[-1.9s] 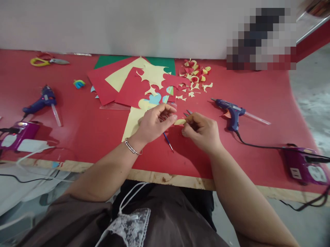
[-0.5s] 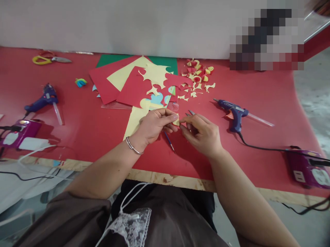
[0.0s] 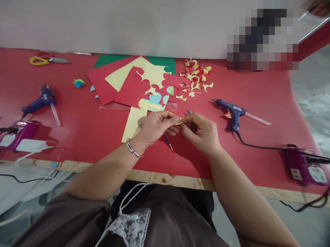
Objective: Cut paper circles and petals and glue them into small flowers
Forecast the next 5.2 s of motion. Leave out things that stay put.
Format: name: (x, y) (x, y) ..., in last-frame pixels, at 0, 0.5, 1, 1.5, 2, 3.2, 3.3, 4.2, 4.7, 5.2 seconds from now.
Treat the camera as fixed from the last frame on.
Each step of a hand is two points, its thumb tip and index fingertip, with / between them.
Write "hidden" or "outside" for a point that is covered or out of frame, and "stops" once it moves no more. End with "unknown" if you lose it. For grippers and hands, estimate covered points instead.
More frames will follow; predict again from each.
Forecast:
small red and yellow folded paper petals: (179, 122) (182, 120) (182, 121) (179, 122) (178, 123) (183, 120) (186, 117) (182, 122) stops
left hand: (188, 120)/(179, 122) (186, 124)/(181, 125) (185, 125)/(181, 127) (181, 124)/(177, 128) (180, 125)/(176, 128) (177, 118)/(178, 118) (173, 120)/(175, 116) (177, 123)/(178, 123) (183, 119)/(174, 115) (184, 124)/(176, 116)
right hand: (184, 126)/(184, 128) (182, 124)/(186, 127) (182, 124)/(186, 127) (181, 124)/(184, 125) (181, 125)/(183, 127) (186, 121)/(190, 126) (189, 119)/(192, 125) (186, 126)/(188, 127) (186, 124)/(186, 126) (185, 123)/(185, 124)

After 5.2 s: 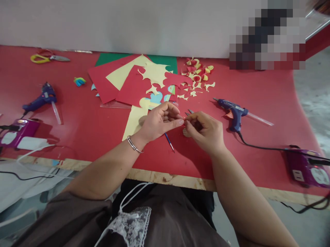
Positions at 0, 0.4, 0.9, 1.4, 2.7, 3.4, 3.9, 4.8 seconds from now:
left hand: (186, 123)/(177, 115) (185, 120)/(176, 116) (180, 119)/(175, 115) (180, 119)/(176, 117) (184, 122)/(178, 108) (182, 121)/(174, 112) (183, 122)/(173, 113) (182, 120)/(175, 114)

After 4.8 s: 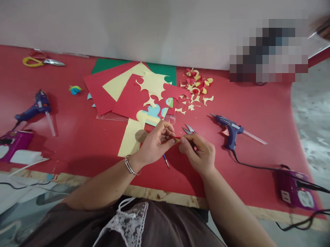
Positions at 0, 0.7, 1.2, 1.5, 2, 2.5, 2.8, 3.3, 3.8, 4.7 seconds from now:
small red and yellow folded paper petals: (177, 139) (179, 142) (176, 137) (176, 136) (177, 135) (176, 134) (173, 128) (173, 128) (175, 129) (175, 130)
blue hot glue gun: (230, 128) (230, 128) (230, 128) (230, 128) (230, 127) (226, 127) (219, 126) (209, 128) (206, 130) (205, 130)
left hand: (178, 140)/(171, 134) (176, 140)/(179, 139) (174, 136)/(175, 135) (172, 135)/(176, 134) (173, 135)/(176, 134) (171, 134)/(173, 131) (170, 130)/(170, 125) (167, 129)/(170, 125) (169, 130)/(172, 127) (170, 131)/(173, 127)
right hand: (182, 139)/(180, 143) (183, 138)/(182, 143) (183, 138)/(184, 136) (198, 132)/(198, 132) (220, 133)/(232, 133) (221, 134)/(233, 135) (213, 135)/(225, 135) (205, 141)/(218, 138) (202, 143)/(213, 140) (204, 144)/(212, 140)

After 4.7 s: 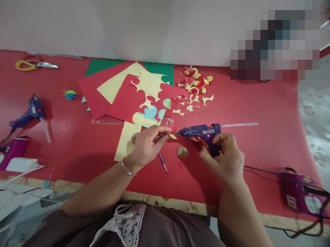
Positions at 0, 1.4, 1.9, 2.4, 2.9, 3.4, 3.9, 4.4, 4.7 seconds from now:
small red and yellow folded paper petals: (173, 134) (172, 134) (170, 133) (166, 132) (166, 136) (165, 134) (167, 135) (165, 133) (169, 137)
blue hot glue gun: (205, 133) (205, 133) (204, 132) (229, 128) (234, 129) (229, 132) stops
left hand: (167, 135)/(170, 131) (167, 135)/(168, 128) (172, 132)/(168, 130) (168, 133)/(162, 132) (168, 137)/(161, 134) (167, 135)/(160, 133) (170, 137)/(163, 135) (168, 134)/(160, 133) (171, 138)/(164, 137)
right hand: (203, 148)/(212, 144) (204, 147)/(214, 144) (204, 145)/(214, 143) (222, 137)/(234, 137) (228, 136)/(241, 137) (201, 137)/(202, 135) (177, 139)/(171, 135) (181, 141)/(177, 137) (176, 144)/(172, 139)

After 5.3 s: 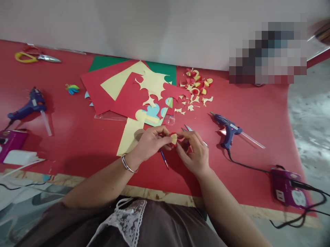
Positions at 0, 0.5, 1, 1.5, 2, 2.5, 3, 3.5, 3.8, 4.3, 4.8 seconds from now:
small red and yellow folded paper petals: (174, 138) (173, 140) (164, 124) (165, 125) (166, 127) (168, 128) (170, 129) (171, 131) (172, 132) (175, 138) (178, 136)
blue hot glue gun: (229, 128) (229, 128) (229, 128) (229, 128) (235, 122) (242, 111) stops
left hand: (179, 139)/(170, 140) (175, 139)/(170, 138) (165, 126)/(159, 126) (165, 127)/(161, 126) (168, 128)/(162, 128) (169, 128)/(162, 128) (171, 131)/(164, 129) (173, 130)/(167, 131) (174, 131)/(168, 132) (176, 135)/(176, 136) (179, 136)/(174, 126)
right hand: (178, 142)/(176, 136) (178, 142)/(176, 141) (207, 138)/(206, 140) (228, 142)/(237, 141) (229, 141)/(236, 141) (238, 130)/(244, 129) (247, 146)/(246, 147) (221, 137)/(218, 138) (194, 133)/(197, 138) (181, 138)/(180, 140) (182, 140)/(180, 140)

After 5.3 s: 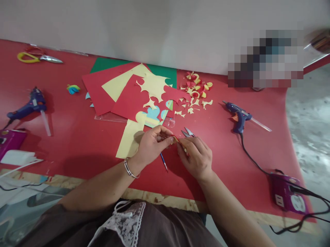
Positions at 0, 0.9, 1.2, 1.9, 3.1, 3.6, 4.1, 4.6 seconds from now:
left hand: (178, 139)/(171, 136) (175, 135)/(170, 133) (176, 138)/(171, 134) (176, 137)/(171, 124) (176, 141)/(169, 139) (177, 141)/(176, 138) (176, 141)/(174, 140) (174, 140)/(174, 141)

